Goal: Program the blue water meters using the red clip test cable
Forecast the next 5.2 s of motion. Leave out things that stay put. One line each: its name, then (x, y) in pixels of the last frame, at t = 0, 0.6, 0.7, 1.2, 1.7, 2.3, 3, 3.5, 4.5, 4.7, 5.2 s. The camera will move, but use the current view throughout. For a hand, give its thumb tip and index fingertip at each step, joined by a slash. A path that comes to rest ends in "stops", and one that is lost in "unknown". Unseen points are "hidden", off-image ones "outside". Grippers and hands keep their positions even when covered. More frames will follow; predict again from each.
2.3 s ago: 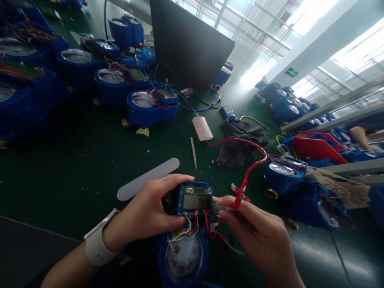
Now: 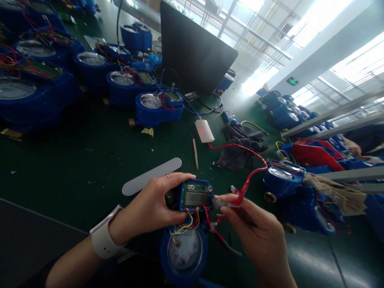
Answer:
red test cable with grey pin connector: (250, 178) (248, 177) (248, 177) (245, 174) (240, 174) stops

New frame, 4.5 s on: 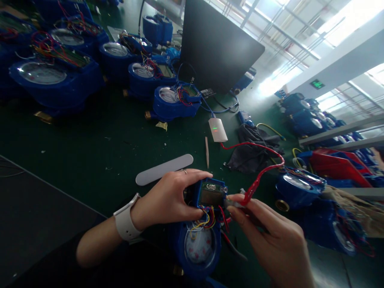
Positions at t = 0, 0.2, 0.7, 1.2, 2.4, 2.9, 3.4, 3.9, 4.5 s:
blue water meter with yellow wires: (200, 226) (200, 225) (201, 226) (200, 225) (199, 227) (230, 220) stops
red test cable with grey pin connector: (259, 176) (259, 177) (259, 177) (259, 176) (317, 191) (310, 205) (314, 208) (331, 215) (321, 217)
left hand: (202, 210)/(215, 178) (202, 210)/(215, 178) (201, 210)/(215, 179) (201, 211)/(215, 178) (199, 208)/(207, 170) (234, 231)/(242, 224) (242, 230)/(242, 248) (232, 229)/(239, 233) (257, 256)/(242, 269)
right hand: (232, 209)/(227, 203) (232, 208)/(226, 202) (232, 208)/(227, 202) (231, 208)/(228, 203) (279, 218)/(276, 206) (276, 237)/(269, 222) (281, 249)/(282, 239) (302, 241)/(297, 228) (299, 269)/(296, 259)

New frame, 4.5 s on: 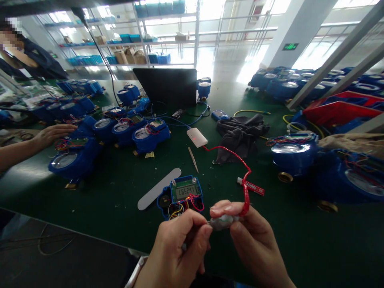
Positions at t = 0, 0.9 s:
left hand: (209, 226)/(209, 243) (221, 253)/(215, 243)
right hand: (233, 223)/(226, 214) (239, 229)/(231, 221)

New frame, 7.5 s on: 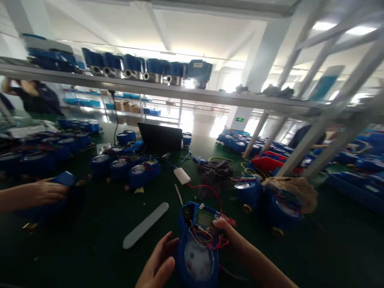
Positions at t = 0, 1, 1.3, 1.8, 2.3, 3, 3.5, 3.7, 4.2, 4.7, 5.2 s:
blue water meter with white wires: (199, 242) (174, 238) stops
red-handled wire cutters: hidden (215, 256) (215, 256) (229, 256) (217, 258) (197, 260) (197, 260) (210, 260) (219, 252) stops
left hand: (167, 246)/(170, 231) (159, 241)/(163, 242) (167, 233)/(173, 234) (160, 250)/(167, 256) (161, 256)/(168, 264) (161, 256)/(170, 262) (161, 255)/(169, 263) (159, 261)/(168, 270) (165, 223)/(158, 205) (179, 235)/(172, 210) (180, 240)/(170, 208)
right hand: (201, 221)/(195, 218) (214, 256)/(208, 231) (239, 283)/(213, 237) (229, 269)/(220, 249) unknown

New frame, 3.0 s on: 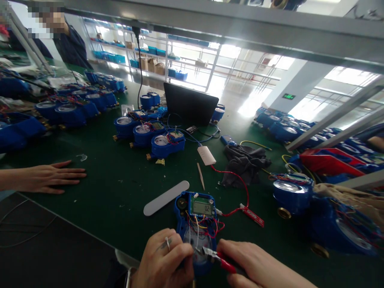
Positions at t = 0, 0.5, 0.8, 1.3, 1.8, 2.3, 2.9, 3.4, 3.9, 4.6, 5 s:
red test cable with grey pin connector: (247, 187) (247, 187) (247, 187) (247, 187) (247, 187) (256, 184) (256, 179) (236, 170) (210, 169) (236, 156) (244, 177)
red-handled wire cutters: (221, 260) (221, 260) (234, 260) (240, 248) stops
left hand: (183, 246)/(193, 257) (183, 246)/(192, 259) (180, 252)/(190, 266) (188, 210)/(181, 187) (201, 223)/(195, 195) (201, 229)/(193, 192) (204, 220)/(193, 188) (202, 223)/(196, 191) stops
right hand: (229, 275)/(217, 269) (233, 277)/(224, 278) (247, 279)/(228, 260) (246, 228)/(242, 221) (225, 203)/(232, 212) (249, 200)/(246, 195) (236, 203)/(232, 200) (228, 210)/(227, 214) (220, 212)/(221, 219) (230, 190)/(232, 192) (226, 213)/(223, 207)

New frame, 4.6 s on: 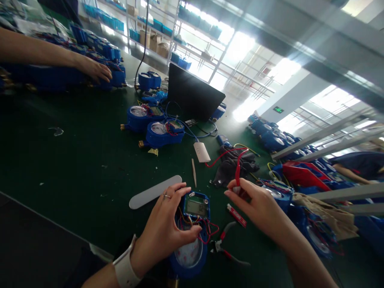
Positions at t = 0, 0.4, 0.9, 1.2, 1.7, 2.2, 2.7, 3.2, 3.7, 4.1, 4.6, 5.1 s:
blue water meter with white wires: (190, 234) (193, 227) (192, 225) (192, 226) (191, 226) (191, 226) (192, 227) (192, 227) stops
red test cable with grey pin connector: (239, 158) (245, 181) (240, 181) (240, 182) (238, 182) (236, 180) (233, 178) stops
right hand: (229, 192)/(229, 194) (222, 215)/(218, 209) (219, 217)/(215, 213) (217, 217)/(214, 213) (219, 217)/(215, 213) (217, 215)/(213, 212) (215, 215)/(212, 214) (215, 213)/(210, 211) stops

